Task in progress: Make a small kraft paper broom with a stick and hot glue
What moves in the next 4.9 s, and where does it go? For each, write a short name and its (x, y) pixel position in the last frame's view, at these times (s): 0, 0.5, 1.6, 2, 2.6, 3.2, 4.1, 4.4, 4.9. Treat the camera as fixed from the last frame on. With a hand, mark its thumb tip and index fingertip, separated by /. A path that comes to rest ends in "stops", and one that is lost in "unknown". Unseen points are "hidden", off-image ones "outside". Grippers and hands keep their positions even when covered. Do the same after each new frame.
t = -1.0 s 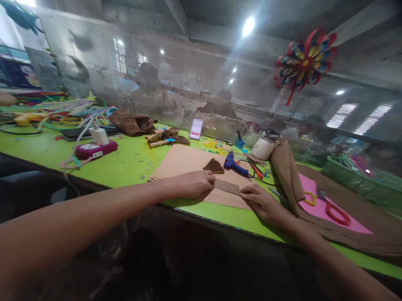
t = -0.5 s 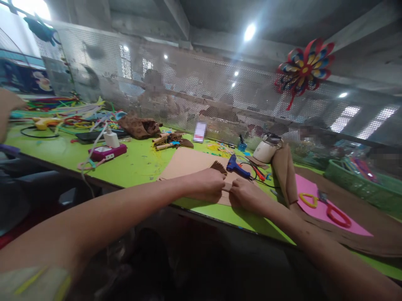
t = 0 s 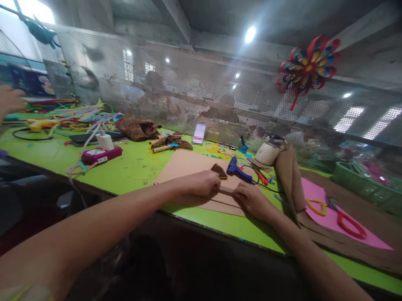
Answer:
folded kraft paper strip: (226, 190) (232, 191) (228, 195) (227, 194) (232, 195) (232, 194) (232, 190) (236, 184) (230, 200)
left hand: (213, 190)/(215, 195) (226, 187)/(222, 192) (222, 193)/(223, 196) (216, 192)/(215, 195) (229, 190)/(221, 193) (230, 195)/(229, 197) (222, 187)/(224, 191) (226, 177)/(228, 183) (227, 197)/(226, 198)
right hand: (235, 192)/(234, 199) (240, 192)/(238, 196) (232, 194)/(231, 199) (238, 196)/(239, 204) (239, 203)/(238, 206) (235, 194)/(235, 199) (239, 192)/(239, 196) (243, 189)/(240, 191) (233, 199)/(232, 204)

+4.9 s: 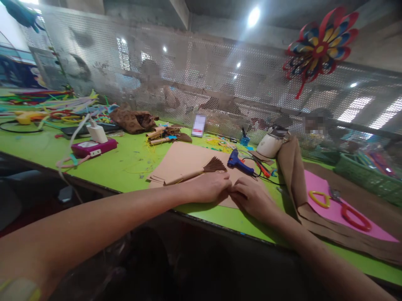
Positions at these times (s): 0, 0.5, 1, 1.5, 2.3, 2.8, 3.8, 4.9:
folded kraft paper strip: (230, 194) (229, 189) (230, 189) (229, 189) (228, 189) (230, 189) (231, 191) (228, 186)
left hand: (227, 191)/(226, 191) (223, 191)/(222, 192) (219, 189)/(217, 191) (216, 187)/(212, 190) (217, 187)/(211, 186) (217, 186)/(212, 186) (220, 192)/(217, 194) (224, 188)/(224, 189)
right hand: (233, 192)/(232, 197) (235, 193)/(238, 197) (244, 196)/(246, 199) (244, 195)/(246, 199) (242, 194)/(247, 198) (243, 194)/(248, 198) (239, 198)/(241, 203) (231, 188)/(228, 192)

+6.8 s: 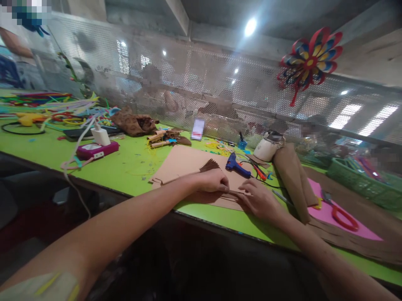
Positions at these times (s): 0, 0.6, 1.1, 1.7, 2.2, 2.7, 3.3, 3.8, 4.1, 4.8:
folded kraft paper strip: (233, 192) (233, 175) (226, 193) stops
left hand: (226, 191)/(226, 193) (230, 178)/(229, 180) (224, 193)/(223, 193) (219, 193)/(217, 194) (211, 191)/(211, 192) (211, 191)/(211, 192) (211, 191)/(212, 191) (210, 191)/(209, 191) (210, 190)/(209, 192) (216, 193)/(218, 192)
right hand: (240, 192)/(239, 195) (235, 179)/(232, 185) (230, 193)/(229, 199) (232, 194)/(233, 198) (237, 197)/(237, 199) (238, 197)/(238, 199) (238, 197)/(238, 200) (238, 196)/(238, 200) (237, 196)/(237, 198) (236, 196)/(230, 197)

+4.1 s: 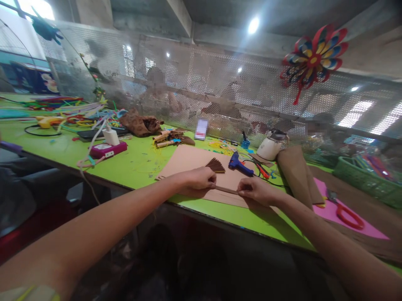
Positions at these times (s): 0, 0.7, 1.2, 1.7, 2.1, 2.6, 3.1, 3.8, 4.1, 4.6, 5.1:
folded kraft paper strip: (227, 190) (227, 190) (228, 185) (229, 179) (227, 180) (228, 182) (230, 175) (232, 167) (234, 166) (234, 165) (237, 164)
left hand: (214, 187)/(213, 189) (219, 190)/(221, 189) (224, 193)/(222, 197) (220, 178)/(221, 182) (225, 178)/(220, 182) (225, 181)/(224, 183) (222, 175)/(223, 177) (225, 170)/(230, 163) (228, 168)/(229, 161) (229, 167)/(227, 164) (229, 165)/(228, 161)
right hand: (240, 194)/(240, 195) (239, 193)/(233, 194) (234, 194)/(236, 199) (234, 181)/(236, 186) (230, 177)/(233, 184) (233, 182)/(233, 187) (236, 176)/(237, 181) (239, 172)/(237, 171) (243, 170)/(238, 169) (244, 169)/(239, 166) (243, 169)/(240, 159)

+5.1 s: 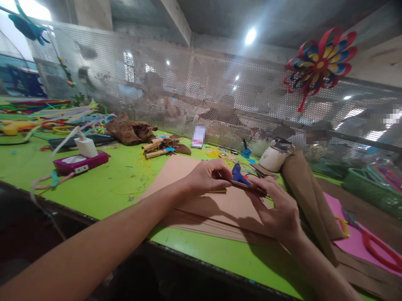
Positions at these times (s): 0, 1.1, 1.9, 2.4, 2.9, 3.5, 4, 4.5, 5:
folded kraft paper strip: (244, 186) (234, 195) (231, 209) (232, 209) (231, 211) (232, 212) (231, 211) (240, 200) (234, 189)
left hand: (233, 188)/(231, 181) (226, 193)/(228, 196) (228, 207)/(224, 213) (229, 211)/(226, 213) (224, 211)/(220, 210) (218, 213)/(215, 213) (213, 214)/(209, 215) (237, 201)/(224, 209) (234, 193)/(229, 199)
right hand: (251, 193)/(247, 180) (244, 197)/(243, 197) (234, 210)/(233, 213) (235, 212)/(233, 215) (242, 214)/(242, 219) (245, 219)/(248, 222) (246, 220)/(249, 227) (250, 209)/(247, 216) (239, 192)/(237, 184)

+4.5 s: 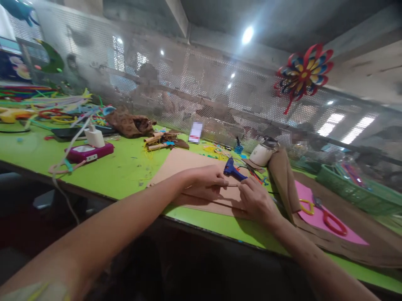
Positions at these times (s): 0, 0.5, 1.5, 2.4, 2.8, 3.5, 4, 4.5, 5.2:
folded kraft paper strip: (233, 185) (229, 176) (237, 173) (241, 168) stops
left hand: (231, 185)/(220, 192) (228, 179)/(224, 185) (230, 176)/(224, 177) (231, 170)/(234, 167) stops
right hand: (240, 192)/(238, 197) (233, 178)/(231, 172) (251, 174)/(247, 175) (257, 175)/(256, 168) stops

